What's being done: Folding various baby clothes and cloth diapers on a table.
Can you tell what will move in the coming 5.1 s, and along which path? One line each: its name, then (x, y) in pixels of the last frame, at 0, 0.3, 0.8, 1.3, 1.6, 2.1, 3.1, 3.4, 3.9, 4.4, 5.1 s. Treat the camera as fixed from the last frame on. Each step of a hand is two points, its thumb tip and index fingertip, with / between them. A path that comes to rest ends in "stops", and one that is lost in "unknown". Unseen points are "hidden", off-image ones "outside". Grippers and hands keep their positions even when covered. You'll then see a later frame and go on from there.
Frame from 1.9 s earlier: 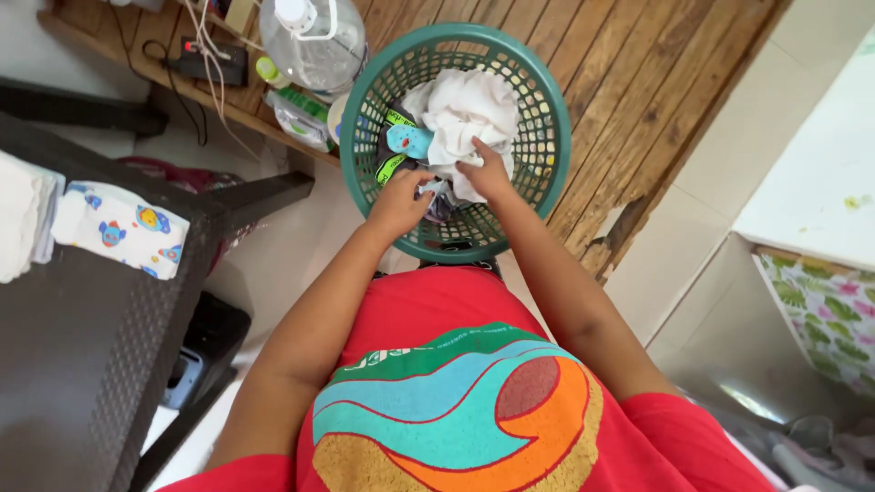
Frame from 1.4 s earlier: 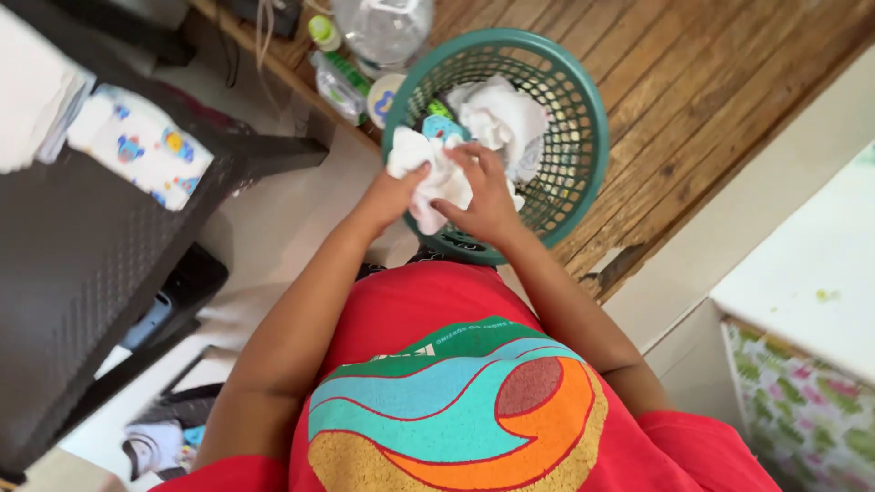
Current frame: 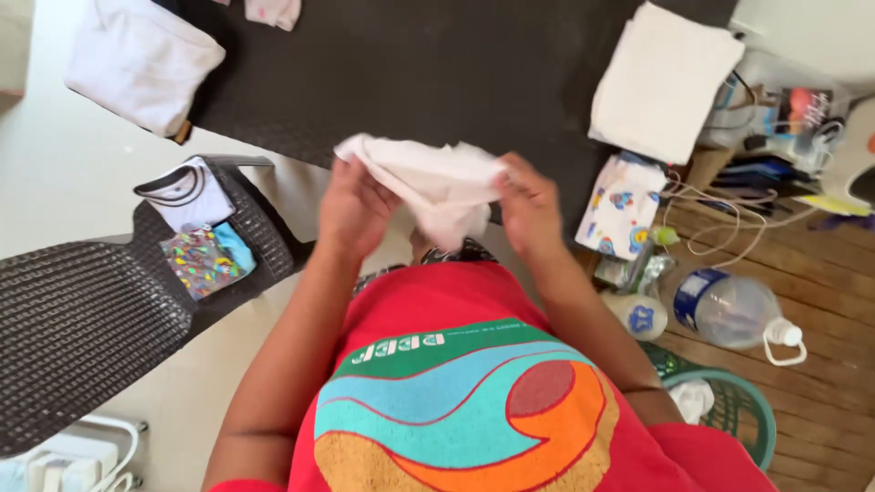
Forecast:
white cloth diaper: (427, 180) (410, 129) (380, 89) outside outside outside (390, 28) (398, 53) (400, 56) (399, 54) (384, 65)
left hand: (356, 158)/(367, 140) (326, 79)/(358, 64) (296, 54)/(360, 38) outside outside outside (327, 0)/outside outside outside outside outside
right hand: (500, 175)/(490, 173) (487, 140)/(471, 124) (480, 95)/(471, 65) (483, 50)/(496, 52) (492, 41)/outside unknown

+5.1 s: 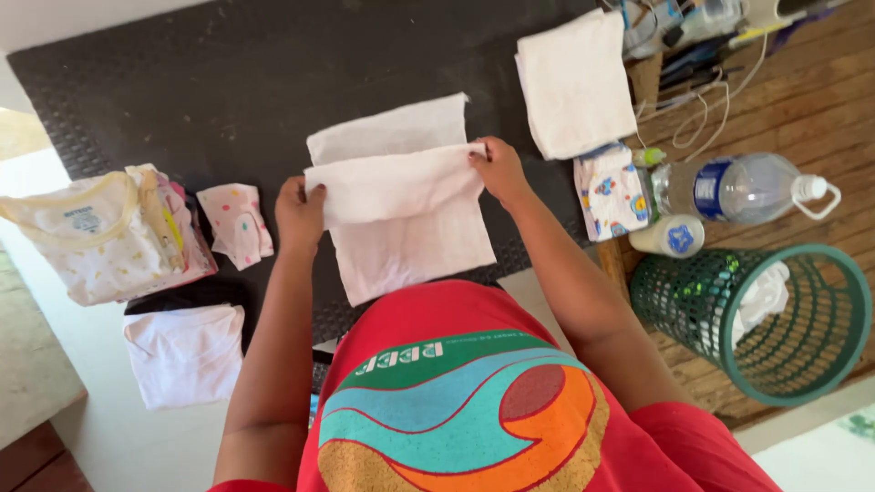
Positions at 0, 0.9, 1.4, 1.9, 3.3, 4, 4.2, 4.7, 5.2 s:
white cloth diaper: (401, 198) (408, 184) (393, 112) (385, 131) (389, 172) (389, 169) (387, 168) (390, 166) (400, 155)
left hand: (321, 186)/(317, 184) (332, 152)/(324, 150) (282, 161)/(270, 144) (249, 160)/(224, 148) (324, 205)/(318, 188) (327, 193)/(309, 174) (335, 183)/(313, 174) (331, 181)/(300, 176) (357, 160)/(343, 157)
right hand: (470, 155)/(472, 146) (450, 97)/(459, 98) (523, 88)/(526, 80) (537, 79)/(540, 64) (480, 156)/(479, 148) (451, 145)/(462, 109) (428, 166)/(435, 132) (419, 188)/(417, 153) (432, 169)/(431, 156)

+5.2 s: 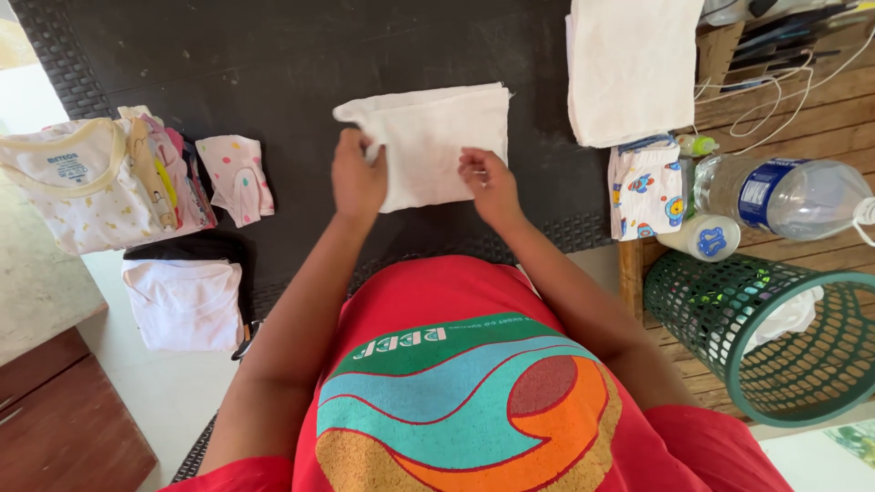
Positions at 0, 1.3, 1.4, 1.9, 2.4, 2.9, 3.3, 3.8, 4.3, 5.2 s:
white cloth diaper: (429, 146) (465, 148) (465, 164) (600, 158) (688, 32) (652, 54) (488, 207) stops
white cloth diaper: (787, 313) (787, 313) (787, 313) (787, 313) (787, 313) (787, 313) (787, 313) (787, 313) (787, 313) (675, 326)
left hand: (383, 147)/(367, 143) (456, 172)/(457, 162) (459, 184)/(463, 165) (542, 199)/(538, 125) (601, 113)/(565, 53) (573, 126)/(574, 67) (593, 183)/(600, 157) (589, 292)/(594, 267) (601, 341)/(613, 326) (643, 355)/(638, 340)
right hand: (463, 166)/(464, 150) (490, 185)/(508, 161) (501, 185)/(511, 169) (588, 181)/(599, 136) (663, 90)/(673, 17) (627, 107)/(658, 38) (625, 203)/(649, 170) (615, 328)/(636, 312) (630, 377)/(643, 365) (651, 386)/(665, 374)

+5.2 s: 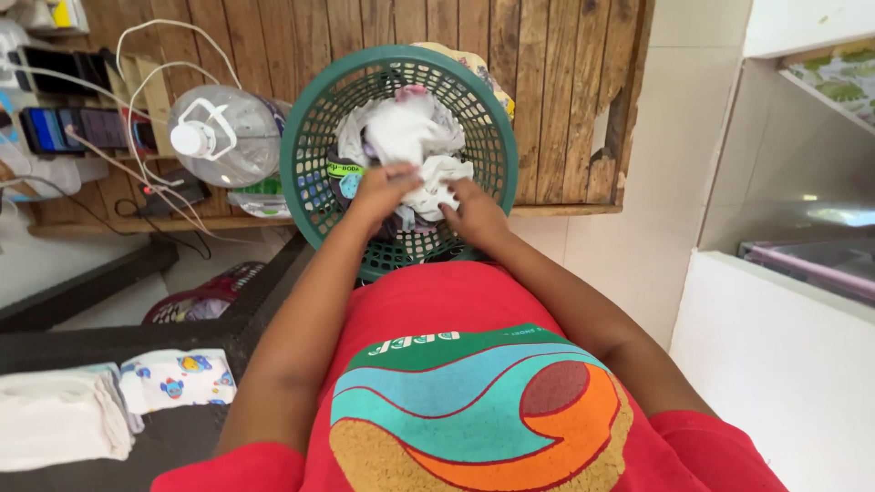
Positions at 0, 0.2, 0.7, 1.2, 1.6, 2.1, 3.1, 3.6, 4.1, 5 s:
white cloth diaper: (402, 133) (396, 191) (295, 223) (104, 476) outside outside outside outside outside outside
left hand: (414, 184)/(407, 170) (391, 254)/(398, 240) (281, 316)/(280, 296) outside outside outside outside outside outside outside
right hand: (440, 207)/(442, 182) (414, 198)/(420, 157) (340, 232)/(318, 169) (220, 393)/(184, 373) (47, 478)/outside outside (4, 380)/outside outside outside outside

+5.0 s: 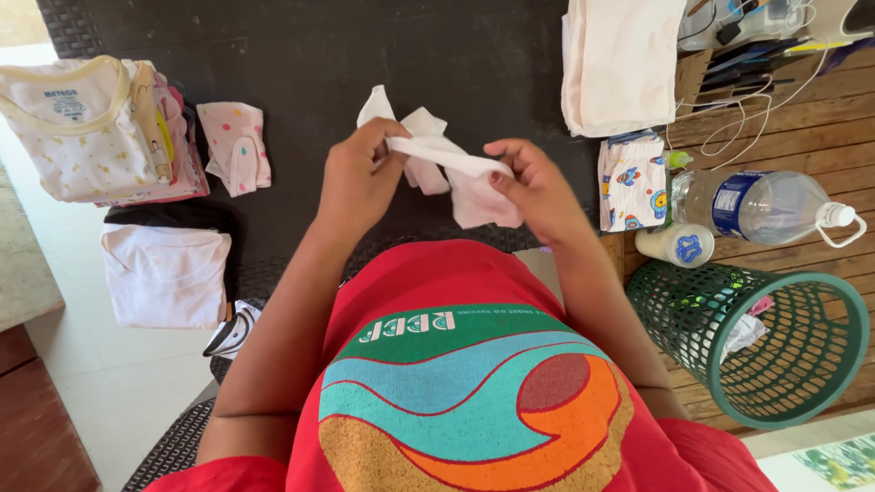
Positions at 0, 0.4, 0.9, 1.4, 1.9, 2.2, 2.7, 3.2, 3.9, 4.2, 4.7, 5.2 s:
white cloth diaper: (444, 164) (430, 154) (435, 134) (418, 136) (411, 146) (362, 128) (330, 127) (336, 138) (415, 97) (402, 94) (415, 142) (420, 113)
left hand: (400, 151)/(403, 136) (397, 142)/(388, 118) (392, 155)/(386, 137) (422, 178)/(432, 160) (373, 142)/(377, 143) (193, 46)/(204, 50) (296, 103)/(305, 105) (182, 81)/(195, 85) (190, 35)/(195, 38) (264, 134)/(258, 155) (343, 223)/(330, 216) (290, 104)/(297, 102)
right hand: (489, 181)/(487, 151) (489, 196)/(500, 174) (478, 193)/(464, 163) (436, 178)/(447, 170) (426, 213)/(441, 198) (451, 210)/(474, 189) (415, 186)/(417, 157) (462, 202)/(465, 183) (578, 85)/(588, 73) (556, 166)/(552, 163) (525, 210)/(520, 209) (535, 93)/(538, 85)

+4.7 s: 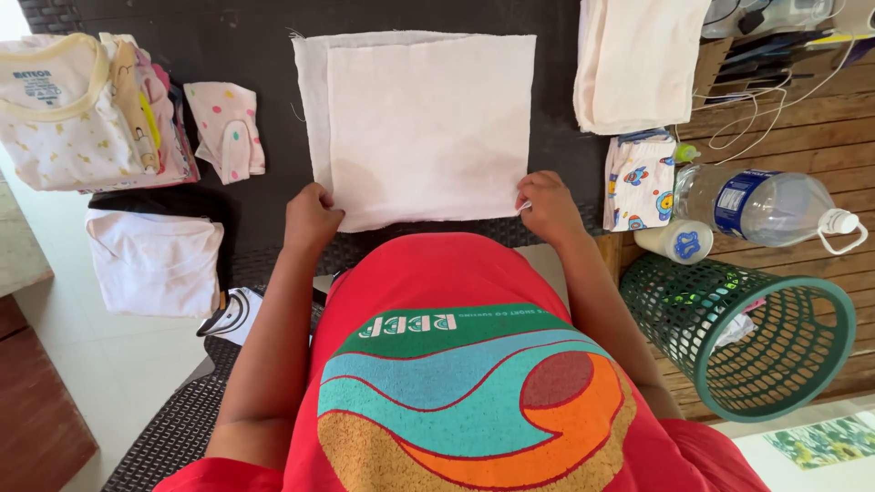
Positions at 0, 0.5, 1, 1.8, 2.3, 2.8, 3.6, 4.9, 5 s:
white cloth diaper: (417, 130) (423, 100) (424, 102) (431, 143) (425, 133) (419, 137) (398, 66) (397, 137) (399, 131)
left hand: (340, 211)/(326, 204) (286, 84)/(294, 82) (331, 132)/(332, 124) (353, 93)/(332, 85) (423, 111)/(412, 103) (398, 130)/(411, 124) (329, 131)/(339, 104) (370, 162)/(347, 143) (373, 160)/(357, 146)
right hand: (528, 206)/(523, 204) (545, 84)/(548, 75) (535, 102)/(538, 94) (514, 87)/(527, 88) (437, 123)/(460, 106) (444, 145)/(429, 117) (509, 126)/(482, 104) (440, 134)/(457, 123) (442, 135)/(454, 128)

